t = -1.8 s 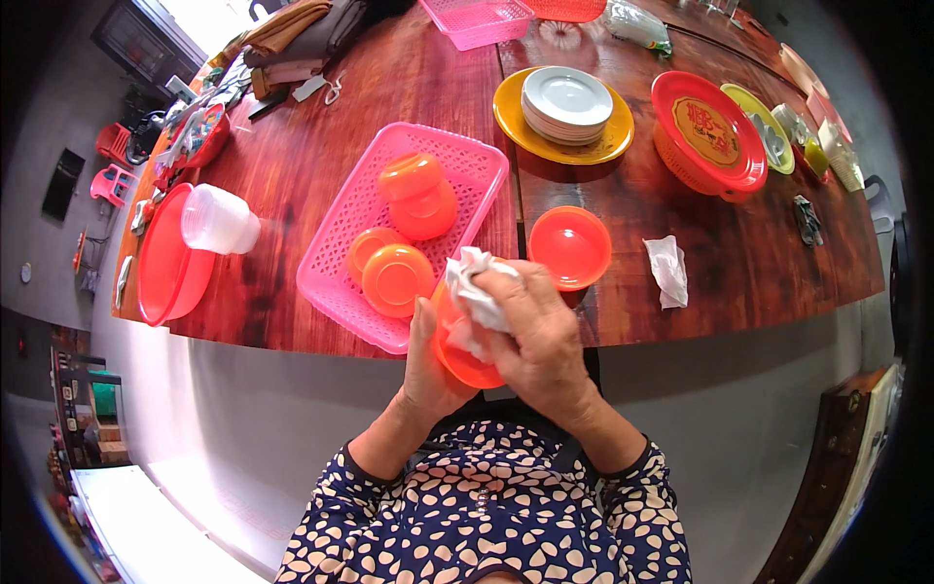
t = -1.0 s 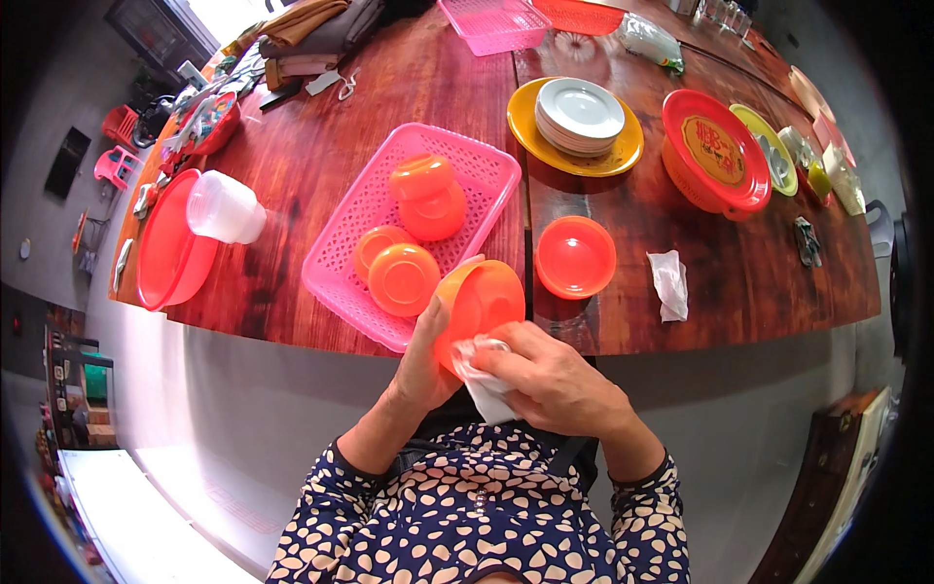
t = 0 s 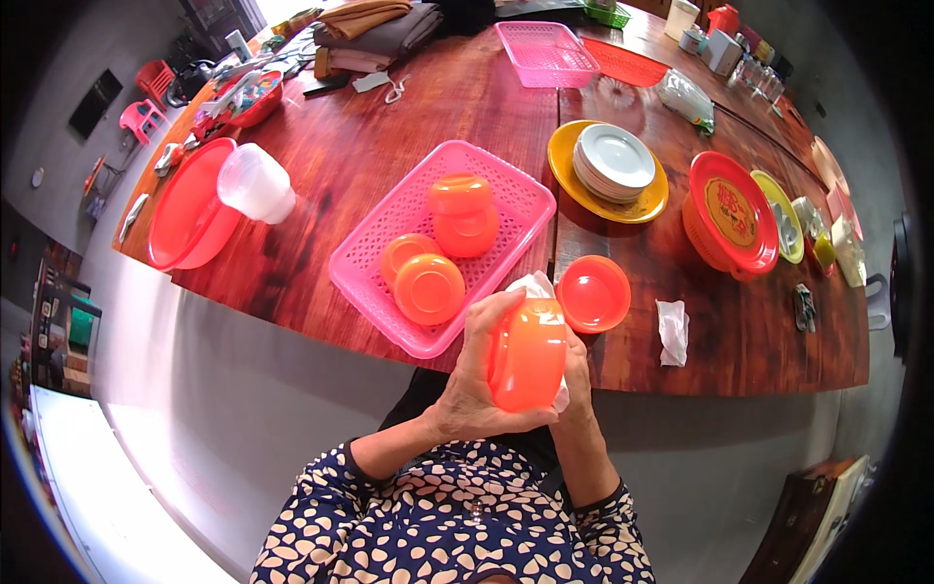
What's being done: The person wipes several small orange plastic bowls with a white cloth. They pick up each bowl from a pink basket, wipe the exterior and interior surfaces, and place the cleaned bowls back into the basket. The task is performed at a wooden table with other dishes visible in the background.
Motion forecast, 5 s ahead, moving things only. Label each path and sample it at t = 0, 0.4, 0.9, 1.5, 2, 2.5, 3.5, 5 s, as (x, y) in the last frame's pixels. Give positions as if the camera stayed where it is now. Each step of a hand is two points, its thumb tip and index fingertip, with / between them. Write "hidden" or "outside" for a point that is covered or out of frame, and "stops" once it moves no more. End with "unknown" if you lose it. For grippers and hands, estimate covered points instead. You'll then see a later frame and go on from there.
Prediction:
white wiping cloth: (537, 289) (517, 373) (527, 372) (530, 373) (584, 403) (599, 394) (586, 364) (579, 335)
small orange plastic bowl: (527, 353) (418, 236) (416, 228) (416, 226) (403, 243) stops
small orange plastic bowl: (593, 293) (593, 293) (593, 293) (593, 293) (593, 293) (584, 289) (573, 274) (577, 276)
left hand: (553, 413)/(508, 286) (454, 268)/(400, 204) (444, 245)/(399, 202) (452, 247)/(401, 202) (528, 303)/(527, 259) (570, 331)/(566, 325) (579, 318)/(578, 311) (577, 303)/(578, 296)
right hand: (545, 323)/(528, 302) (523, 367)/(508, 342) (534, 369)/(518, 342) (541, 371)/(528, 342) (600, 400)/(589, 369) (611, 395)/(603, 363) (592, 359)/(591, 336) (584, 344)/(593, 302)

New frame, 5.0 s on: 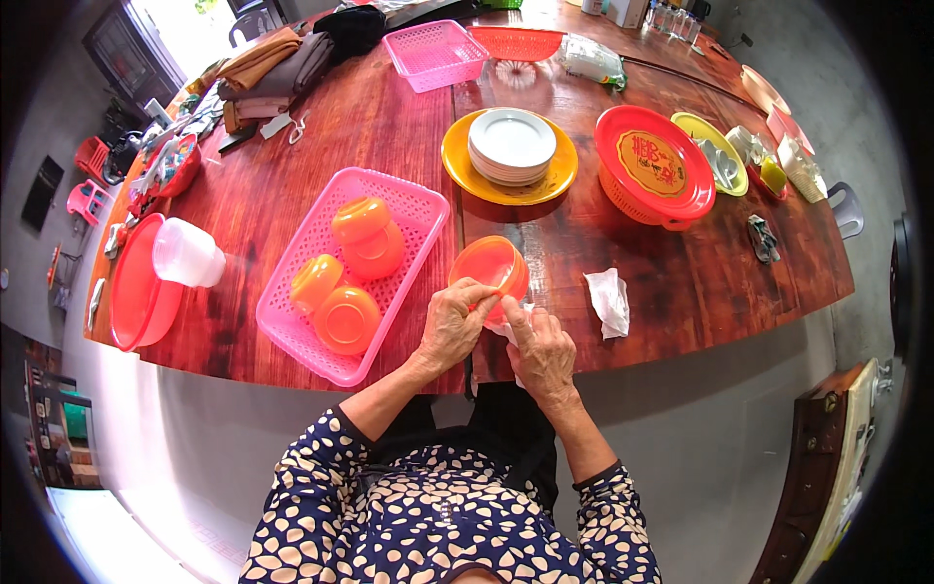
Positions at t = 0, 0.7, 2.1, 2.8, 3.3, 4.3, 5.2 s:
white wiping cloth: (508, 330) (516, 326) (540, 327) stops
small orange plastic bowl: (487, 273) (481, 267) (465, 272) (486, 294) (483, 311) (492, 336) (482, 343)
small orange plastic bowl: hidden hidden (477, 273) (496, 296) (493, 313) (503, 339) (493, 346)
small orange plastic bowl: (501, 283) (497, 277) (535, 256) (529, 245) stops
left hand: (494, 299)/(495, 292) (482, 297)/(481, 288) (464, 287)/(469, 298) (480, 323)/(481, 337) (460, 330)/(475, 342) (456, 332)/(474, 345) (464, 344)/(465, 369)
right hand: (517, 337)/(509, 295) (521, 335)/(534, 294) (548, 250)/(553, 223) (472, 351)/(480, 259) (461, 359)/(479, 277) (464, 376)/(480, 329) (458, 399)/(480, 319)

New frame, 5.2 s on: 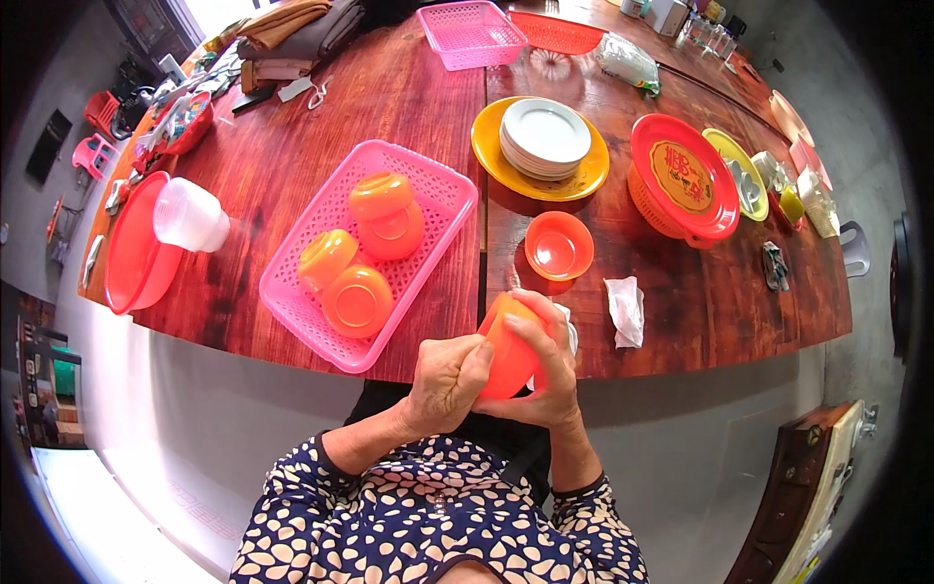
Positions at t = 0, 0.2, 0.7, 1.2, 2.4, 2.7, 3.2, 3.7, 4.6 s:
white wiping cloth: (566, 333) (566, 333) (566, 333) (566, 333) (566, 333) (566, 333) (566, 333) (566, 333) (589, 329)
small orange plastic bowl: (506, 346) (505, 352) (499, 380) (503, 383) (466, 344) (433, 307) (430, 329) (438, 336) (448, 338)
small orange plastic bowl: (515, 349) (514, 355) (508, 384) (513, 387) (555, 355) (497, 300) (486, 266) (511, 278) (500, 276)
crumpled white tissue: (625, 311) (625, 311) (625, 311) (625, 311) (625, 311) (625, 311) (625, 311) (625, 311) (648, 306)
left hand: (487, 344)/(483, 369) (476, 342)/(486, 361) (485, 362)/(495, 382) (492, 360)/(501, 383) (431, 350)/(438, 368) (417, 323)/(429, 326) (418, 343)/(424, 345) (421, 333)/(434, 338) (430, 344)/(442, 335)
right hand: (470, 398)/(506, 320) (474, 401)/(506, 333) (469, 423)/(502, 341) (463, 416)/(513, 360) (552, 399)/(594, 305) (494, 312)/(515, 255) (502, 280)/(526, 240) (521, 300)/(538, 270) (600, 328)/(623, 318)

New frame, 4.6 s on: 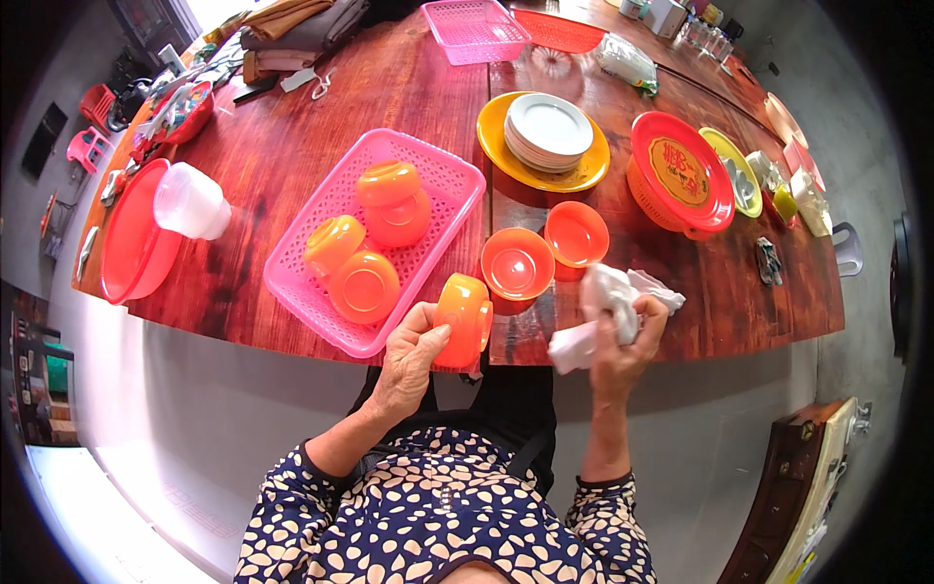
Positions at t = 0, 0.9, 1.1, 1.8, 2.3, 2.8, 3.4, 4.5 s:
white wiping cloth: (601, 311) (404, 313) (403, 294) (452, 276) (396, 290) (377, 314) (432, 282) (407, 290)
small orange plastic bowl: (463, 320) (457, 285) (441, 327) (441, 314) (438, 338) (452, 292) (448, 336) (418, 331)
left hand: (444, 325)/(456, 317) (427, 338)/(437, 297) (426, 345)/(440, 321) (424, 338)/(425, 313) (459, 375)/(456, 324) (449, 374)/(446, 326) (469, 383)/(469, 330) (449, 368)/(435, 296)
right hand: (608, 313)/(631, 303) (433, 359)/(424, 336) (443, 333)/(437, 311) (465, 314)/(464, 290) (454, 313)/(446, 289) (408, 361)/(395, 343) (466, 291)/(465, 260) (437, 334)/(426, 302)

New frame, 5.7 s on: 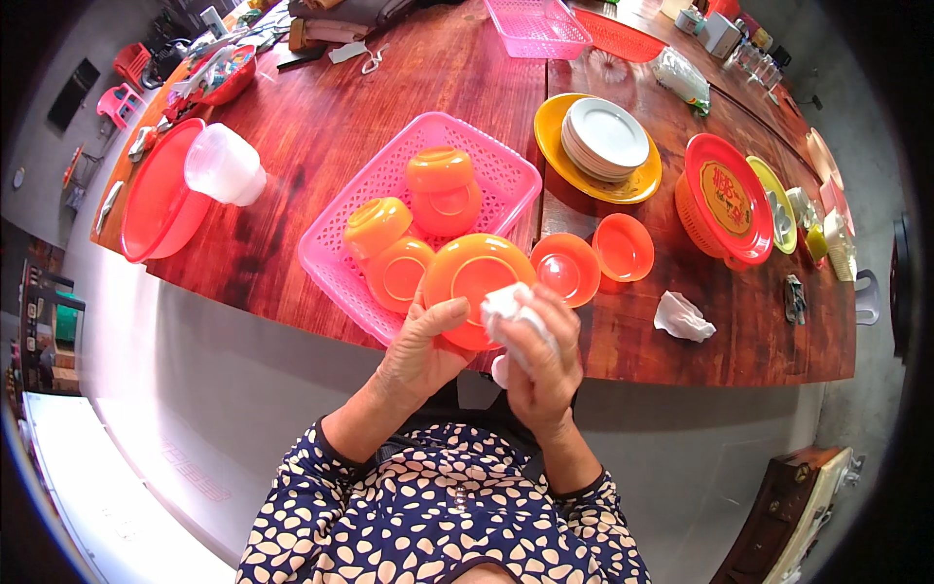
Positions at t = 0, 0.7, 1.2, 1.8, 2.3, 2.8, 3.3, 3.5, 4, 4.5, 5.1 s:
white wiping cloth: (512, 317) (509, 309) (492, 316) (517, 329) (484, 332) (528, 334) (550, 325) (543, 313) (541, 320) (520, 312) (460, 314)
small orange plastic bowl: (479, 289) (484, 307) (466, 305) (488, 305) (507, 299) (492, 361) (504, 361) (492, 348) (480, 334) (478, 293) (482, 279)
left hand: (462, 301)/(471, 257) (446, 289)/(485, 270) (455, 293)/(476, 277) (480, 336)/(502, 304) (496, 376)/(508, 358) (514, 398)/(522, 357) (512, 419)/(519, 381) (510, 394)/(512, 356) (479, 386)/(486, 309) (460, 307)/(473, 261) (408, 274)/(486, 283)
right hand: (509, 338)/(508, 319) (502, 323)/(499, 301) (491, 335)/(484, 311) (502, 345)/(508, 322) (479, 362)/(472, 341) (506, 337)/(509, 306) (534, 322)/(544, 290) (533, 315)/(544, 286) (534, 300)/(537, 267) (510, 318)/(538, 277) (434, 368)/(417, 343)

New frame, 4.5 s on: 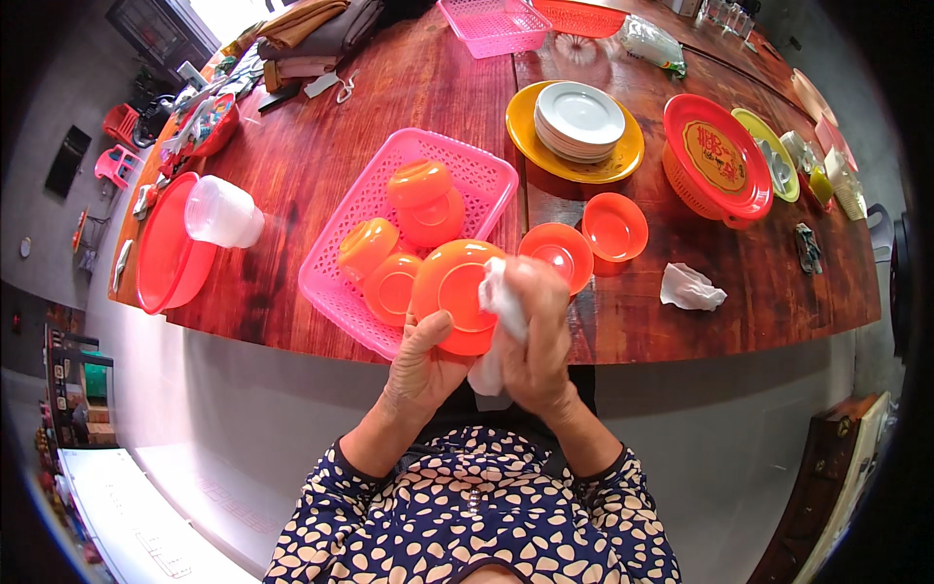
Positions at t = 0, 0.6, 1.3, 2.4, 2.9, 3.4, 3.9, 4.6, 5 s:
white wiping cloth: (499, 310) (444, 320) (450, 316) (535, 368) (473, 371) (507, 302) (472, 337) (460, 318) (438, 326)
small orange plastic bowl: (463, 296) (461, 283) (474, 293) (483, 305) (476, 299) (475, 327) (485, 318) (482, 317) (487, 307)
left hand: (443, 313)/(456, 267) (391, 289)/(465, 286) (415, 290)/(467, 277) (414, 282)/(464, 263) (426, 294)/(465, 265) (430, 286)/(490, 278) (421, 293)/(483, 289) (411, 295)/(476, 283) (391, 299)/(464, 285)
right hand: (493, 317)/(509, 272) (427, 375)/(406, 352) (433, 365)/(410, 339) (548, 312)/(538, 282) (467, 380)/(455, 344) (504, 317)/(515, 280) (476, 362)/(459, 333) (461, 333)/(457, 294) (447, 350)/(442, 309)

